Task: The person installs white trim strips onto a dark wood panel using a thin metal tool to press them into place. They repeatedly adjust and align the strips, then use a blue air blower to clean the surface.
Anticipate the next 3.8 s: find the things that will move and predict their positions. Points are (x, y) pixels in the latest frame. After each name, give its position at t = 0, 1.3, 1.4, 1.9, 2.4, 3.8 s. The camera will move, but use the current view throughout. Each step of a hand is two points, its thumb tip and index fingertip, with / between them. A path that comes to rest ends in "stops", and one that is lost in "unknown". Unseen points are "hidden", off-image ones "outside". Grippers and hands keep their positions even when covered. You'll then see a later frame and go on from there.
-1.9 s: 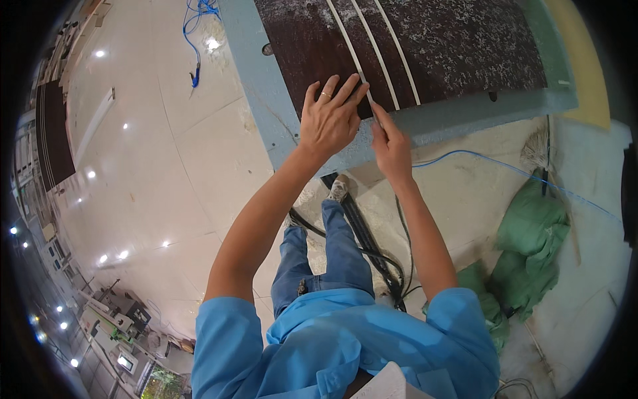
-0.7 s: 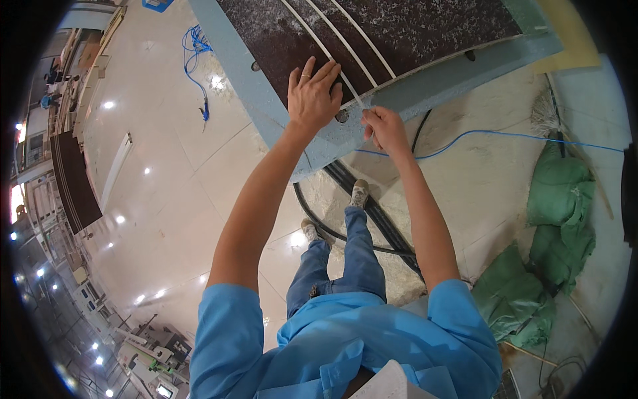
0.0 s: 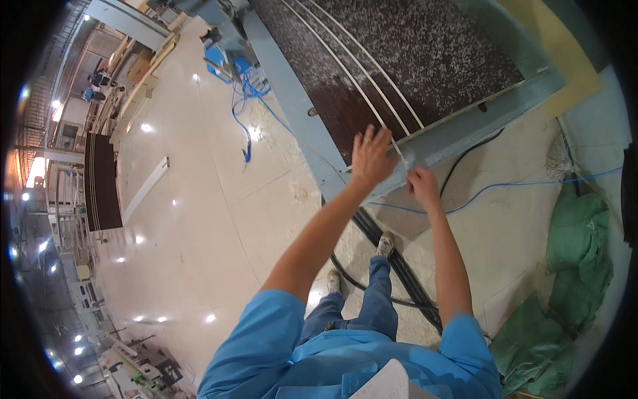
thin silver metal strip: (401, 156) (365, 364) (343, 378) (324, 360) hidden hidden
left hand: (395, 157)/(389, 135) (288, 336)/(292, 332) (285, 337)/(288, 334) (259, 312)/(257, 311) (274, 313)/(275, 311) (269, 301)/(271, 299)
right hand: (408, 173)/(408, 185) (359, 370)/(356, 370) (345, 377)/(342, 377) (316, 365)/(315, 364) (304, 369)/(304, 368) (313, 362)/(321, 358)

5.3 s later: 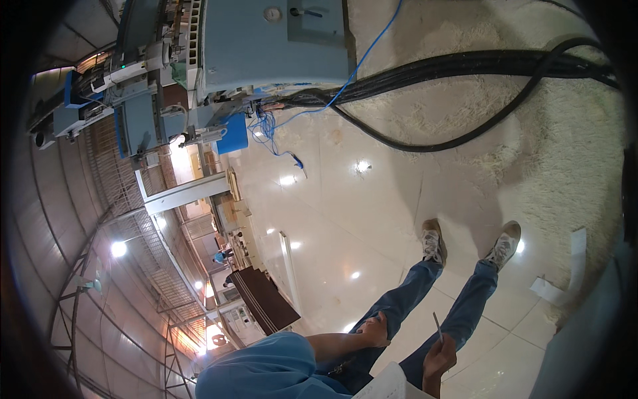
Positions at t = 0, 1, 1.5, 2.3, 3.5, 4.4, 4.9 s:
thin silver metal strip: (438, 328) (431, 336) (431, 339) (481, 278) (227, 14) outside (214, 31)
left hand: (390, 343)/(380, 313) (382, 347)/(374, 316) (383, 348)/(375, 317) (392, 301)/(384, 273) (205, 40)/(199, 44) (202, 41)/(201, 29) (213, 52)/(210, 43)
right hand: (442, 340)/(443, 337) (437, 339)/(441, 335) (436, 344)/(440, 338) (481, 294)/(484, 295) (224, 13)/(233, 15) outside (212, 27)/(218, 26)

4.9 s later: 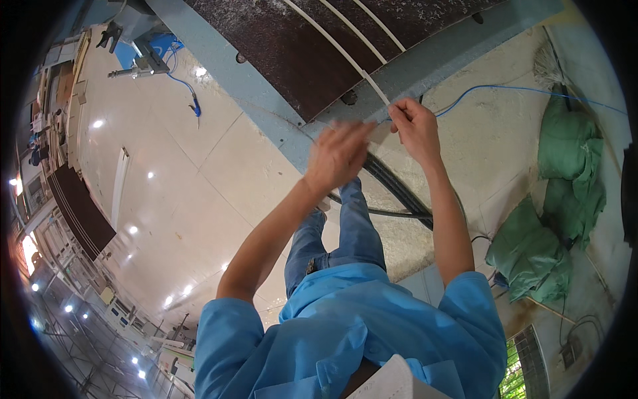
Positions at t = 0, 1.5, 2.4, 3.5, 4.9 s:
thin silver metal strip: (379, 92) (361, 70) (369, 76) (369, 68) (388, 65)
left hand: (361, 151)/(369, 131) (347, 87)/(345, 54) (363, 69)/(341, 47) (330, 30)/(304, 6) (353, 28)/(317, 4)
right hand: (391, 109)/(391, 114) (372, 83)/(359, 65) (375, 83)/(380, 98) (371, 70)/(381, 89) (395, 76)/(397, 87)

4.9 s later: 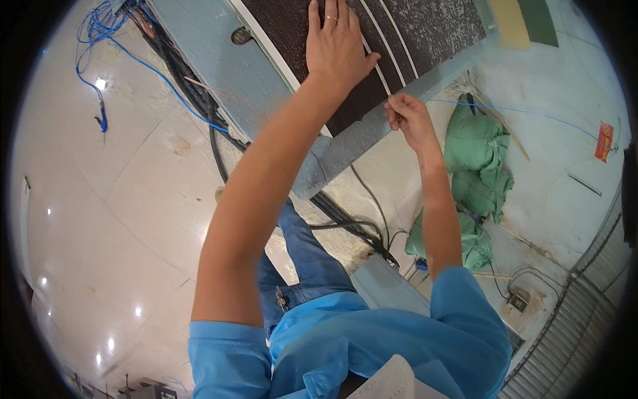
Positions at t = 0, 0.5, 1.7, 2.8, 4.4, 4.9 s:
thin silver metal strip: (385, 86) (390, 95) (443, 117) (470, 118) (394, 95) (457, 105)
left hand: (374, 44)/(352, 8) (382, 73)/(365, 36) (312, 23)/(314, 1) (332, 51)/(346, 27) (372, 63)/(370, 32) (340, 43)/(353, 20)
right hand: (392, 97)/(389, 107) (393, 98)/(390, 104) (433, 157)/(427, 159) (457, 157)/(450, 156) (401, 135)/(405, 113) (447, 133)/(454, 116)

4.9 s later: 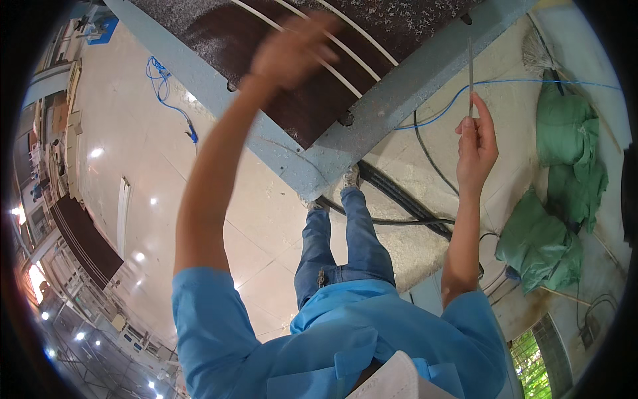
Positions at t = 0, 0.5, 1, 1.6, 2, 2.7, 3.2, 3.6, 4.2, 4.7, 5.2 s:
thin silver metal strip: (471, 83) (387, 88) (388, 89) (376, 78) (370, 72) (375, 69) (372, 57) (382, 60) (355, 56) (336, 82) (313, 86)
left hand: (321, 56)/(325, 29) (357, 102)/(363, 76) (379, 107)/(374, 77) (358, 87)/(360, 60) (344, 69)/(342, 43) (370, 56)/(331, 26) (347, 36)/(321, 8) (339, 24)/(316, 2) (334, 33)/(318, 22) (324, 80)/(291, 47) (303, 79)/(278, 57)
right hand: (464, 121)/(470, 99) (416, 123)/(402, 96) (412, 121)/(399, 96) (396, 104)/(385, 84) (398, 110)/(387, 89) (386, 79)/(395, 75) (375, 64)/(400, 65) (376, 60)/(404, 61) (364, 63)/(390, 64) (349, 101)/(356, 86) (353, 139)/(334, 98)

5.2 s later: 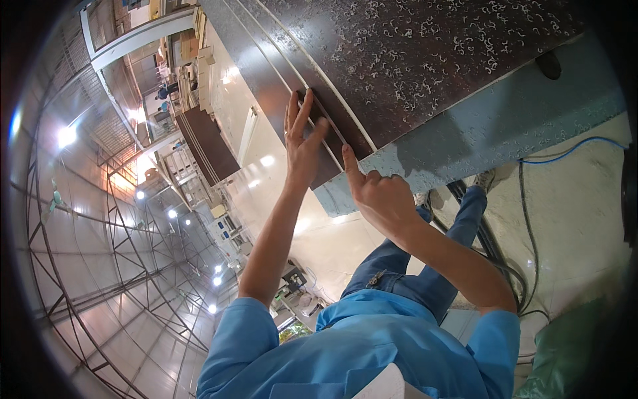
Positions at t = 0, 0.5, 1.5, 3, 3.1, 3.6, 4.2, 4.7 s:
thin silver metal strip: (334, 130) (333, 131) (338, 138) (352, 143) (350, 141) (355, 153) (348, 145) (344, 139)
left hand: (327, 121)/(309, 92) (317, 113)/(306, 91) (326, 117)/(304, 93) (346, 130)/(310, 87) (345, 132)/(310, 89) (350, 150)/(321, 103) (345, 139)/(313, 94) (347, 148)/(309, 92)
right hand: (367, 187)/(349, 149) (359, 180)/(347, 150) (375, 202)/(359, 168) (369, 178)/(372, 174) (370, 180)/(373, 178) (378, 197)/(381, 196) (368, 184)/(372, 189) (366, 181)/(369, 188)

